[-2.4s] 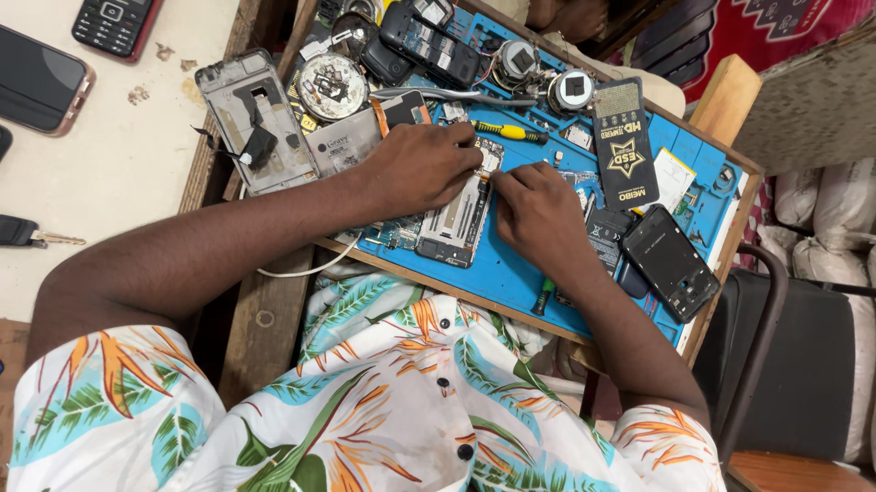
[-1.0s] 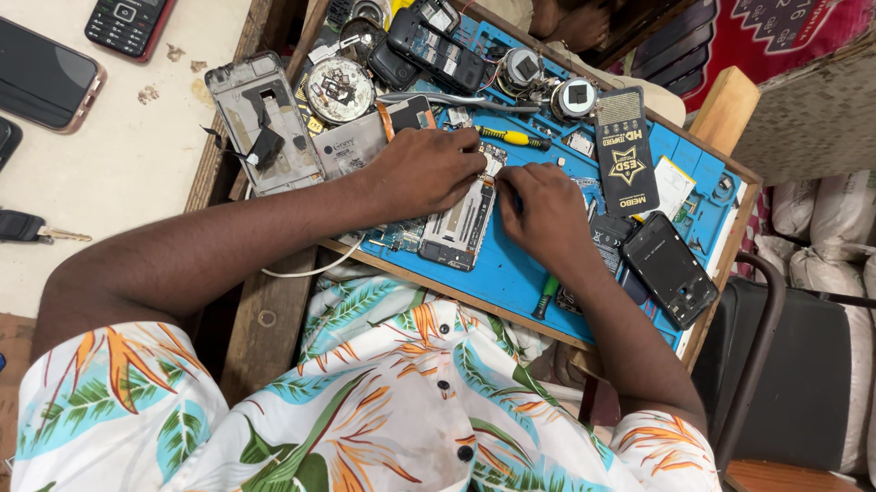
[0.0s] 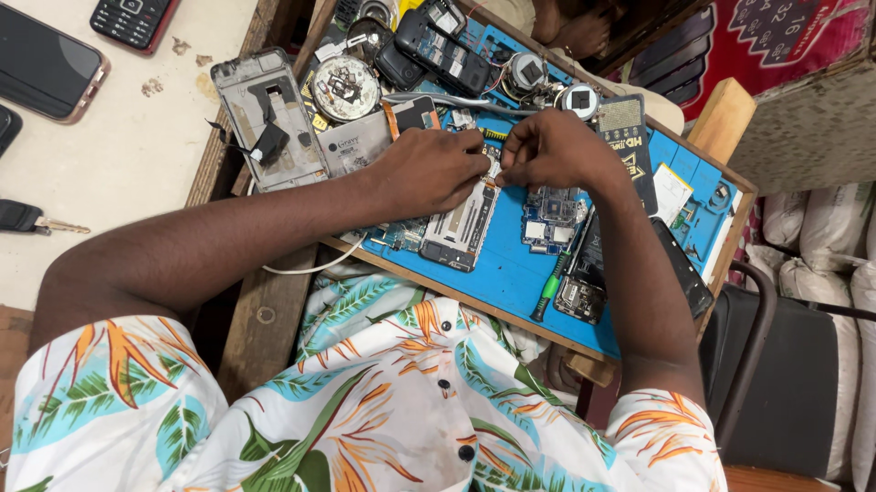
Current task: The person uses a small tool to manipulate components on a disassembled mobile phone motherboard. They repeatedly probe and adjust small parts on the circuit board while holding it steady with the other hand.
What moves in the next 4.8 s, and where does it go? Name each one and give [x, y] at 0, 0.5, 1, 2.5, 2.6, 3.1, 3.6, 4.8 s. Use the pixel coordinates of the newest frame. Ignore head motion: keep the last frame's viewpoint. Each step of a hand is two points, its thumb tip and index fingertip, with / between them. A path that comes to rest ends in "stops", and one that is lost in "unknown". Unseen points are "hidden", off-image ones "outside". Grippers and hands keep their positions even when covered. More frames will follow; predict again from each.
right hand: [505, 182]/[515, 170] [505, 178]/[510, 169] [503, 176]/[504, 165] [497, 182]/[501, 170] stops

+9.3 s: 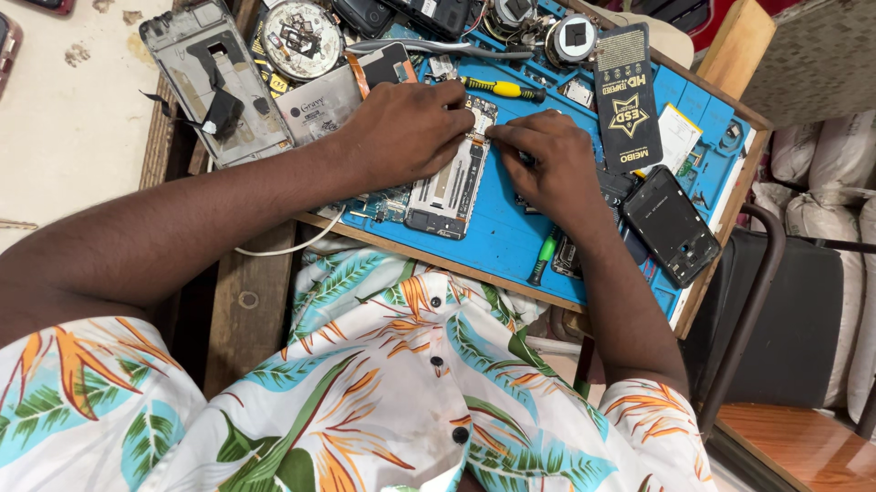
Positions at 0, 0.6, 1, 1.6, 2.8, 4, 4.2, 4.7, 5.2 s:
right hand: [502, 147]/[491, 131] [500, 152]/[489, 132] [502, 170]/[490, 123] [496, 166]/[494, 126] [499, 138]/[495, 129] [503, 150]/[495, 137] [502, 153]/[492, 136] [497, 162]/[490, 139] [495, 165]/[489, 139]

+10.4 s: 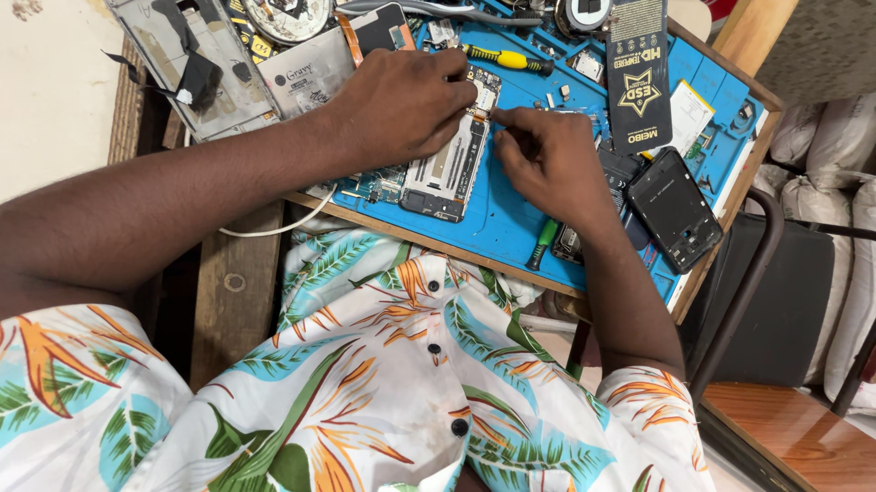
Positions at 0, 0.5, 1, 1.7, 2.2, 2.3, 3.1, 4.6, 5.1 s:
thin black antenna cable: [494, 178] [504, 177] [505, 175] [518, 181] [516, 164] [507, 168] hidden hidden hidden
left hand: [461, 117]/[455, 104] [461, 116]/[457, 103] [458, 119]/[454, 107] [482, 120]/[476, 106] [502, 137]/[495, 119] [515, 159]/[505, 132] [490, 181]/[466, 178] [479, 188]/[457, 189] [486, 189]/[472, 178]
right hand: [505, 137]/[496, 117] [510, 124]/[502, 109] [517, 117]/[521, 105] [518, 132]/[525, 120] [546, 102]/[545, 103] [540, 104]/[538, 102] [511, 108]/[519, 103] [507, 109]/[513, 102] [504, 112]/[508, 98]

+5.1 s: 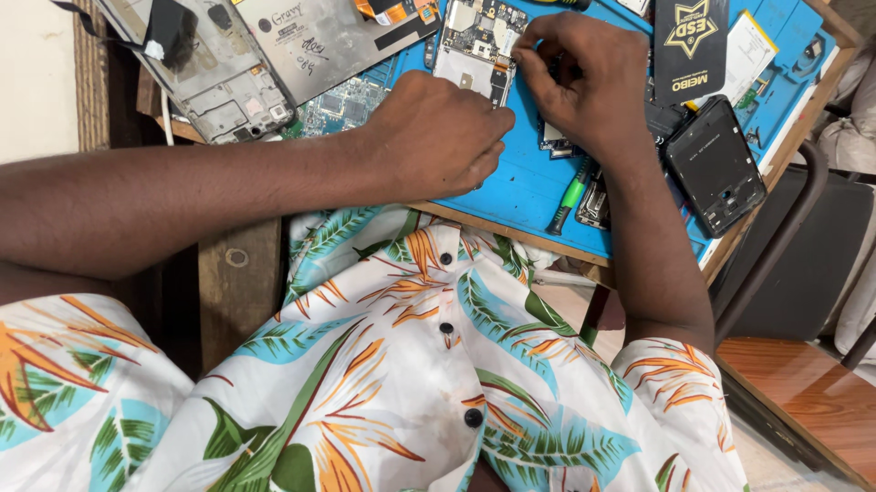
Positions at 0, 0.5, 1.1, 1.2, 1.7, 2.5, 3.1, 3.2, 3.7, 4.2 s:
left hand: [495, 151]/[480, 138] [490, 150]/[471, 139] [500, 138]/[483, 129] [498, 139]/[479, 130] [502, 124]/[484, 117] [508, 124]/[487, 118] [515, 128]/[495, 115] [515, 127]/[495, 114] [514, 127]/[492, 118] [509, 129]/[486, 118]
right hand: [521, 54]/[527, 36] [531, 58]/[522, 49] [533, 100]/[537, 84] [535, 85]/[537, 72] [541, 79]/[547, 72] [534, 65]/[540, 52] [540, 62]/[549, 51] [539, 63]/[545, 49] [538, 59]/[539, 47] [535, 67]/[532, 60]

